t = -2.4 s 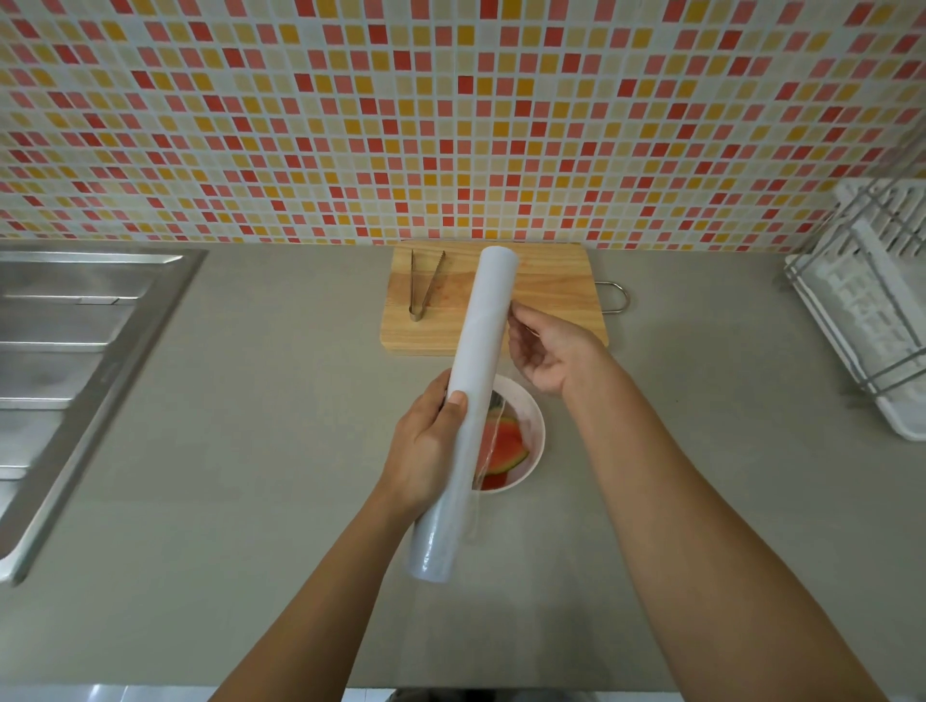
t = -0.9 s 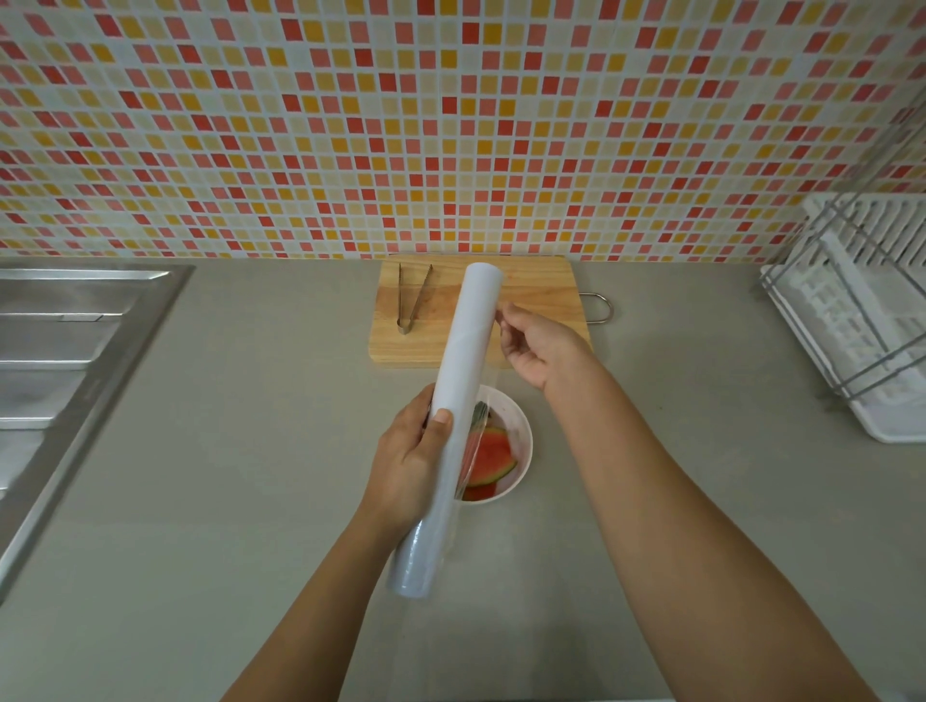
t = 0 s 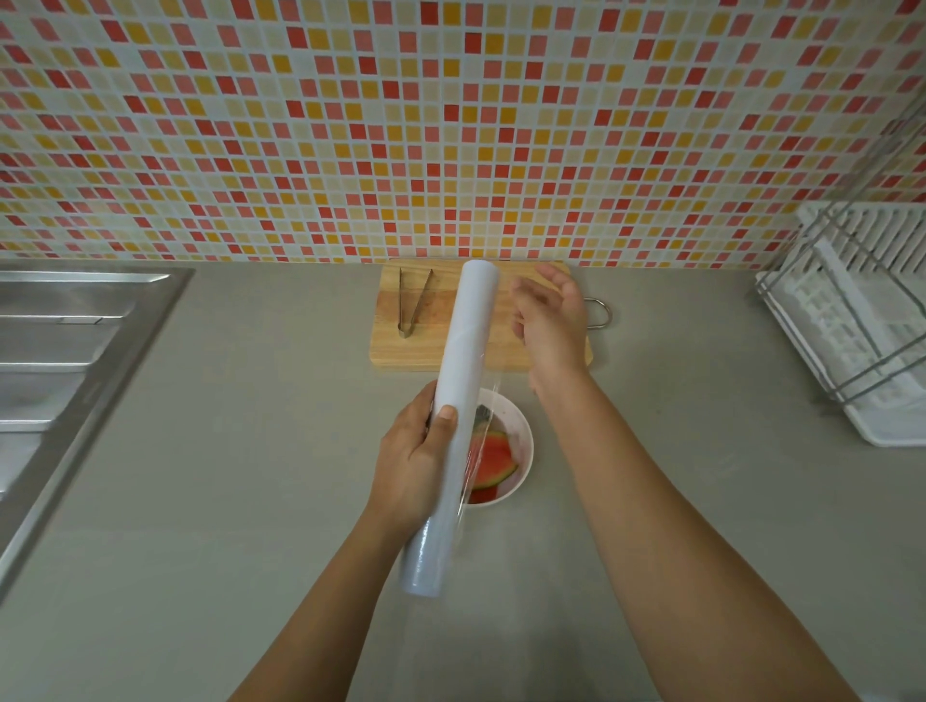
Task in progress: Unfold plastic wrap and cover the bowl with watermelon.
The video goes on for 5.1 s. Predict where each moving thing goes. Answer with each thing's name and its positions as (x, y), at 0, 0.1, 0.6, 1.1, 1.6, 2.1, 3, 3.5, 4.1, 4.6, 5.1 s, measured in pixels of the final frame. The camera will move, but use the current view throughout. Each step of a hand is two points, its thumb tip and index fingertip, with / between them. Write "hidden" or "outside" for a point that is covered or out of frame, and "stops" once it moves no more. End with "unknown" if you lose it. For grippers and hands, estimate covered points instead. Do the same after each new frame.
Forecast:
roll of plastic wrap: (451, 424) (451, 429) (449, 425) (431, 359) (429, 349) (445, 372) (442, 401) (459, 422) (465, 430) stops
left hand: (448, 406)/(456, 378) (448, 407)/(449, 379) (443, 402)/(444, 372) (419, 351)/(425, 325) (419, 343)/(418, 317) (438, 361)/(436, 334) (448, 380)/(436, 391) (469, 409)/(459, 414) (480, 431)/(441, 403) (460, 434)/(446, 400) (463, 433)/(463, 400)
right hand: (513, 281)/(533, 264) (510, 270)/(524, 253) (532, 289)/(527, 283) (465, 432)/(455, 432) (477, 432)/(472, 443) (484, 357)/(463, 397) (501, 373)/(494, 402) (535, 400)/(530, 425) (536, 405)/(531, 430) (547, 360)/(527, 365) (498, 335)/(493, 346)

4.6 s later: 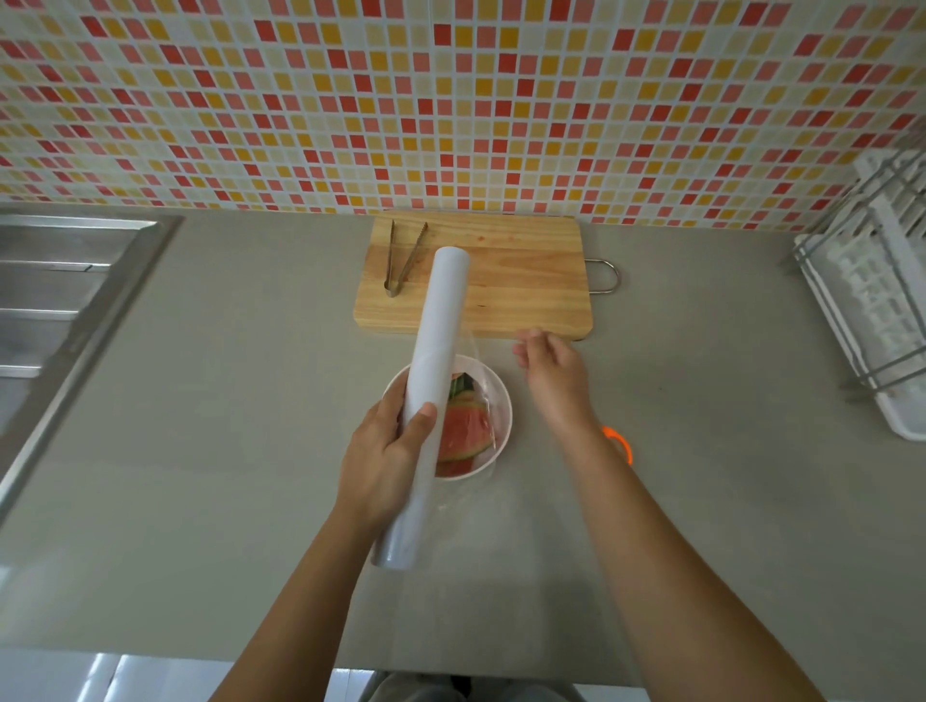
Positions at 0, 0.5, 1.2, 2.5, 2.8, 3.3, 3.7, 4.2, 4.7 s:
roll of plastic wrap: (425, 405) (428, 401) (437, 408) (486, 424) (479, 428) (491, 431) (481, 435) (465, 443) (452, 451)
left hand: (426, 406)/(419, 368) (428, 405)/(434, 369) (438, 408)/(451, 379) (481, 418)/(488, 394) (475, 420)/(483, 396) (487, 424)/(490, 396) (471, 425)/(487, 406) (469, 438)/(446, 414) (462, 445)/(431, 418)
right hand: (534, 328)/(512, 333) (481, 299)/(474, 310) (485, 312)/(489, 315) (531, 311)/(532, 307) (512, 304)/(519, 311) (520, 307)/(520, 314) (515, 304)/(524, 312) (527, 321)/(522, 322) (521, 358)/(520, 389)

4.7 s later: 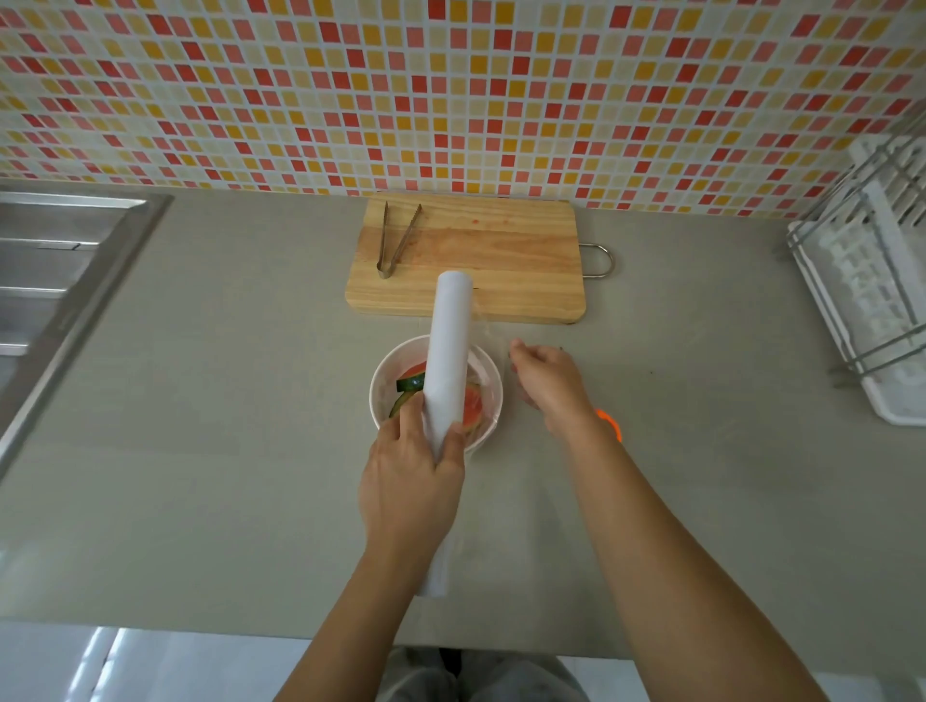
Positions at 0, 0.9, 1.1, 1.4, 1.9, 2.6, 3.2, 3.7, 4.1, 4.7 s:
roll of plastic wrap: (441, 428) (437, 426) (440, 421) (434, 422) (411, 418) (394, 403) (376, 392) (369, 389) (368, 388) (372, 369)
white bowl of watermelon slices: (433, 397) (433, 397) (433, 397) (433, 397) (433, 397) (431, 392) (437, 375) (449, 373) (461, 365) (464, 352)
left hand: (452, 422)/(421, 396) (462, 423)/(419, 403) (455, 424)/(420, 406) (449, 418)/(411, 411) (432, 417)/(399, 423) (397, 408)/(377, 426) (370, 381)/(372, 426) (367, 389)/(359, 414) (378, 396)/(357, 414) (368, 396)/(361, 416)
right hand: (513, 339)/(511, 370) (513, 366)/(508, 375) (513, 365)/(507, 373) (509, 360)/(504, 367) (520, 366)/(512, 365) (500, 355)/(470, 371) (508, 338)/(487, 357) (518, 337)/(493, 351) (524, 328)/(499, 342) (528, 316)/(506, 325)

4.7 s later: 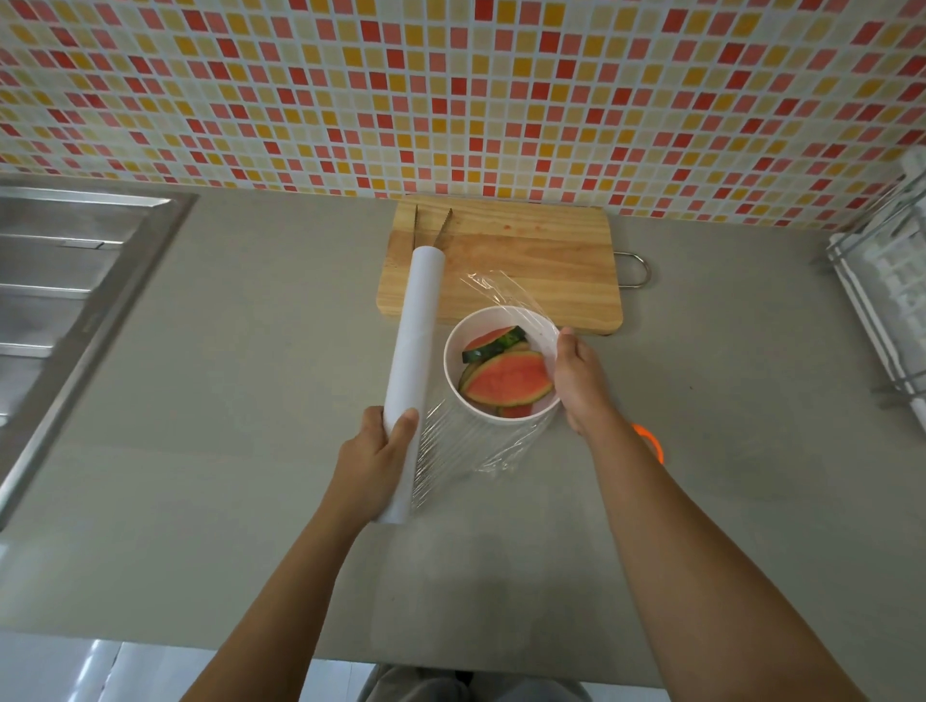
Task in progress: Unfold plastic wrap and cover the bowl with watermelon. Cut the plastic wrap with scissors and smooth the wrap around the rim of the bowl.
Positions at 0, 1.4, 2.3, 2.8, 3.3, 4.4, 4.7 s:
orange-handled scissors: (642, 436) (623, 427) (444, 578) (401, 658) (396, 632) (396, 571) (402, 543)
left hand: (407, 409)/(397, 428) (402, 423)/(403, 432) (396, 426)/(399, 451) (397, 425)/(397, 446) (397, 420)/(396, 444) (395, 422)/(398, 443) (394, 430)/(398, 448)
right hand: (568, 328)/(543, 336) (624, 434)/(638, 431) (440, 554)/(439, 550) (392, 623)/(395, 616) (391, 611)/(391, 603) (396, 548)/(400, 548) (401, 522)/(407, 524)

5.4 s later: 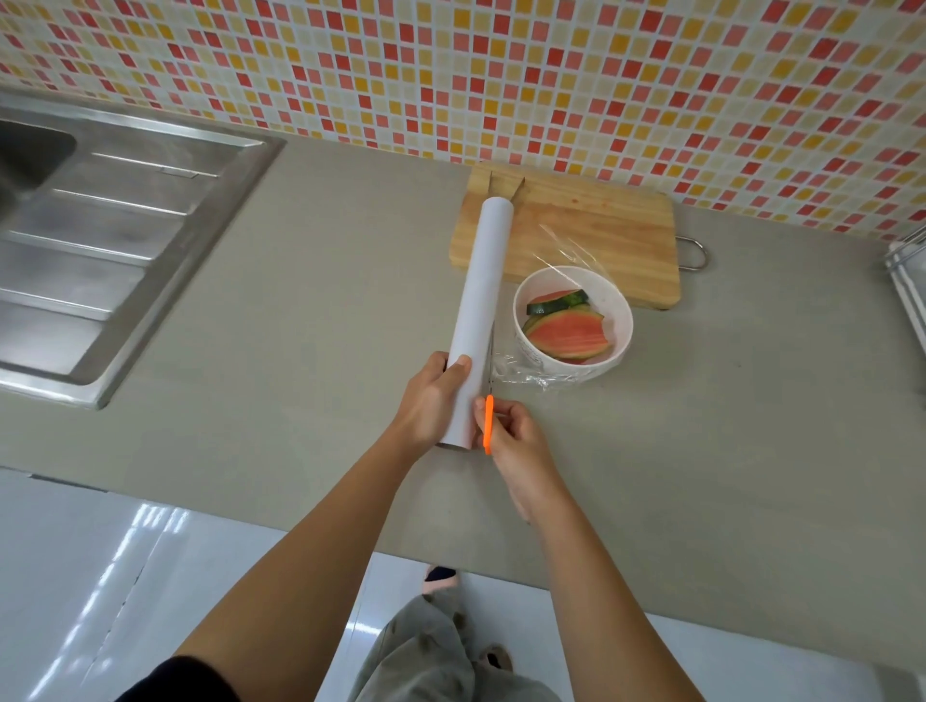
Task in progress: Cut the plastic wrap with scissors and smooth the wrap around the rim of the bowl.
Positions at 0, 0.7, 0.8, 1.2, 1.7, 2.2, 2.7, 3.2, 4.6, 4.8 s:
roll of plastic wrap: (477, 318) (473, 332) (472, 334) (465, 341) (457, 346) (446, 346) (418, 347) (393, 348) (338, 294) (332, 302)
orange-handled scissors: (489, 395) (489, 363) (491, 356) (491, 337) (489, 320) (481, 305) (474, 287) (465, 271) (404, 328) (404, 328)
left hand: (464, 359)/(464, 379) (459, 369)/(458, 386) (460, 370)/(456, 390) (452, 375)/(449, 392) (441, 379)/(432, 398) (420, 381)/(414, 397) (384, 378)/(374, 395) (353, 378)/(345, 398) (399, 268)/(379, 265) (458, 246)/(455, 282)
right hand: (475, 397)/(472, 405) (475, 367)/(471, 376) (476, 358)/(472, 369) (476, 337)/(474, 354) (473, 319)/(473, 339) (465, 304)/(465, 328) (460, 285)/(459, 311) (454, 272)/(454, 290) (452, 231)/(459, 239) (635, 240)/(634, 254)

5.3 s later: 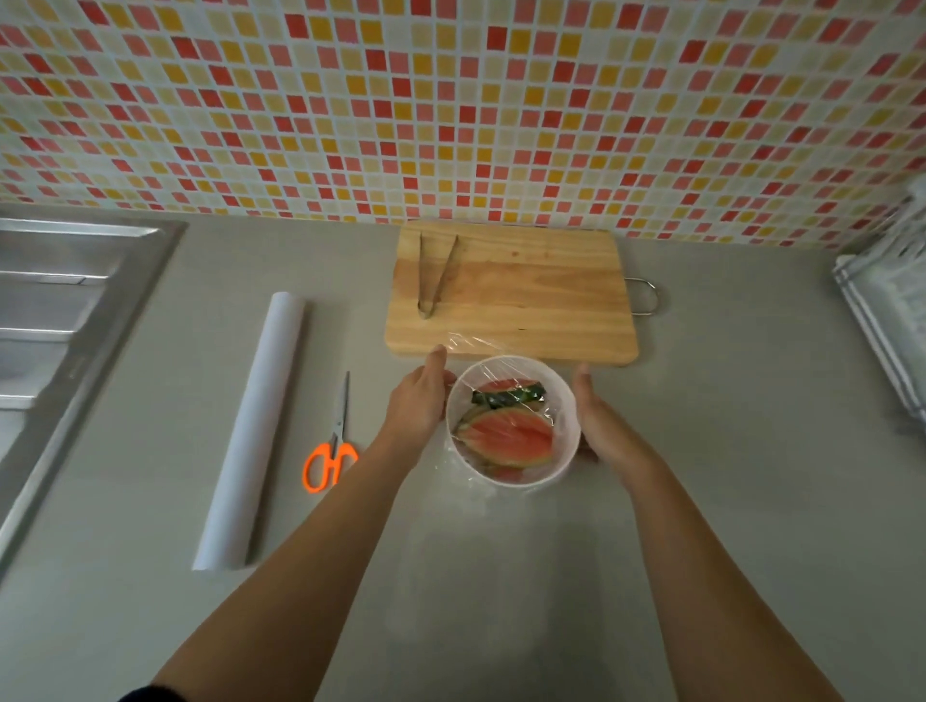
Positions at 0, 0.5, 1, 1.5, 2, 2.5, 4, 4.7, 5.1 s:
left hand: (440, 346)/(475, 388) (442, 344)/(448, 374) (457, 357)/(456, 383) (447, 359)/(453, 381) (437, 392)/(441, 354) (439, 363)/(456, 345) (445, 345)/(468, 391) (479, 371)/(478, 391) (480, 386)/(480, 394)
right hand: (579, 358)/(540, 407) (550, 330)/(543, 359) (549, 326)/(527, 357) (551, 346)/(536, 343) (566, 379)/(568, 339) (603, 347)/(579, 333) (543, 373)/(546, 391) (537, 364)/(533, 383) (531, 361)/(522, 377)

